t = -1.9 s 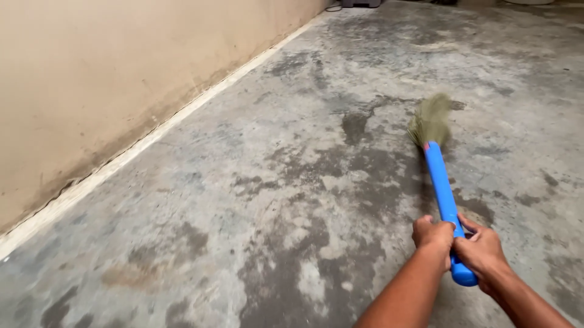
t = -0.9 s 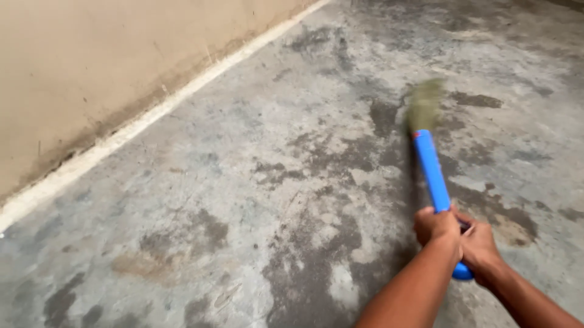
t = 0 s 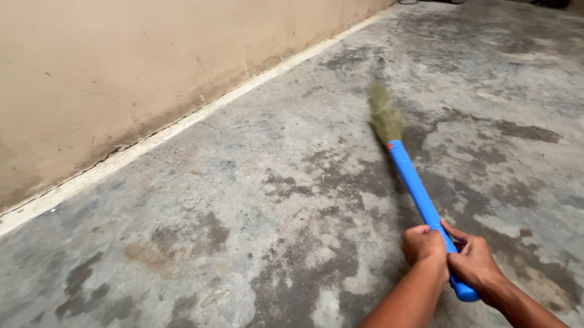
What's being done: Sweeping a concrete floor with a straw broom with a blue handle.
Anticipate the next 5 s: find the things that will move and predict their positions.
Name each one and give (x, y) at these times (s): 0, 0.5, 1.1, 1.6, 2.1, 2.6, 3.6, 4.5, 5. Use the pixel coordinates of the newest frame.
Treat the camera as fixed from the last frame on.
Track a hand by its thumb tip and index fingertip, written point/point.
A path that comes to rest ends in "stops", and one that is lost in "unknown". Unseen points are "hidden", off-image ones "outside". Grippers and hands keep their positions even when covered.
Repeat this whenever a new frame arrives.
straw broom with blue handle: (412, 180) (456, 178) (423, 169) (393, 163) (468, 167) (432, 154) (450, 161) (432, 156) (431, 146)
left hand: (434, 233)/(435, 231) (456, 234)/(437, 228) (442, 212)/(436, 206) (411, 193)/(410, 193) (475, 202)/(472, 205) (451, 202)/(436, 189) (432, 202)/(416, 199) (447, 193)/(448, 191) (450, 174)/(435, 172)
right hand: (437, 249)/(442, 219) (458, 236)/(473, 212) (445, 245)/(448, 211) (417, 225)/(416, 198) (471, 213)/(484, 198) (448, 220)/(453, 193) (452, 212)/(464, 187) (454, 213)/(448, 194) (445, 167)/(428, 183)

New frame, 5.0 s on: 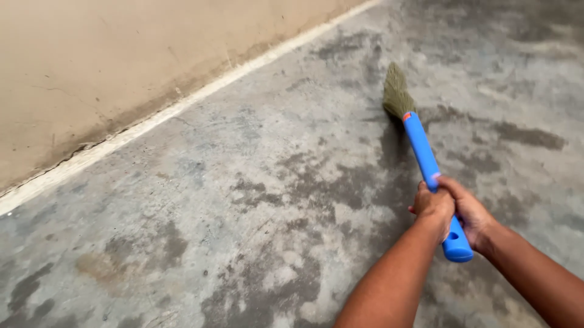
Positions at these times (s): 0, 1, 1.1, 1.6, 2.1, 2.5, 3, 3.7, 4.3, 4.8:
straw broom with blue handle: (424, 153) (484, 154) (473, 156) (444, 145) (440, 147) (470, 131) (417, 129) (375, 146) (354, 139) (359, 148)
left hand: (443, 185)/(428, 182) (481, 191)/(481, 195) (481, 189)/(477, 187) (447, 168)/(442, 164) (458, 186)/(462, 189) (468, 171)/(449, 173) (432, 165)/(436, 166) (394, 163)/(399, 167) (375, 165)/(378, 158) (377, 178)/(376, 176)
right hand: (438, 178)/(419, 194) (479, 199)/(492, 179) (471, 201)/(482, 192) (465, 192)/(465, 173) (476, 213)/(469, 178) (484, 185)/(492, 157) (450, 193)/(444, 162) (411, 207)/(406, 173) (387, 193)/(386, 166) (379, 197)/(378, 178)

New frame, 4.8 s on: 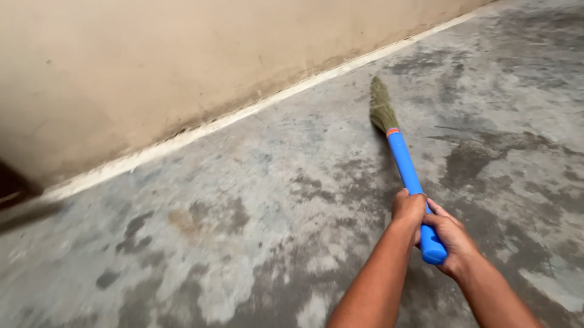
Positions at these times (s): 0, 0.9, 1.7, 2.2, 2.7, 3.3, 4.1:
straw broom with blue handle: (405, 164) (422, 166) (380, 169) (357, 155) (354, 155) (345, 151) (317, 179)
left hand: (421, 198)/(421, 196) (390, 191)/(393, 196) (341, 199)/(347, 209) (341, 188)/(352, 195) (330, 193)/(337, 203) (313, 214)/(295, 207) (313, 198)/(313, 203)
right hand: (420, 217)/(422, 198) (393, 199)/(401, 194) (363, 210)/(372, 202) (355, 199)/(372, 179) (346, 195)/(356, 187) (331, 203)/(362, 185) (311, 233)/(328, 222)

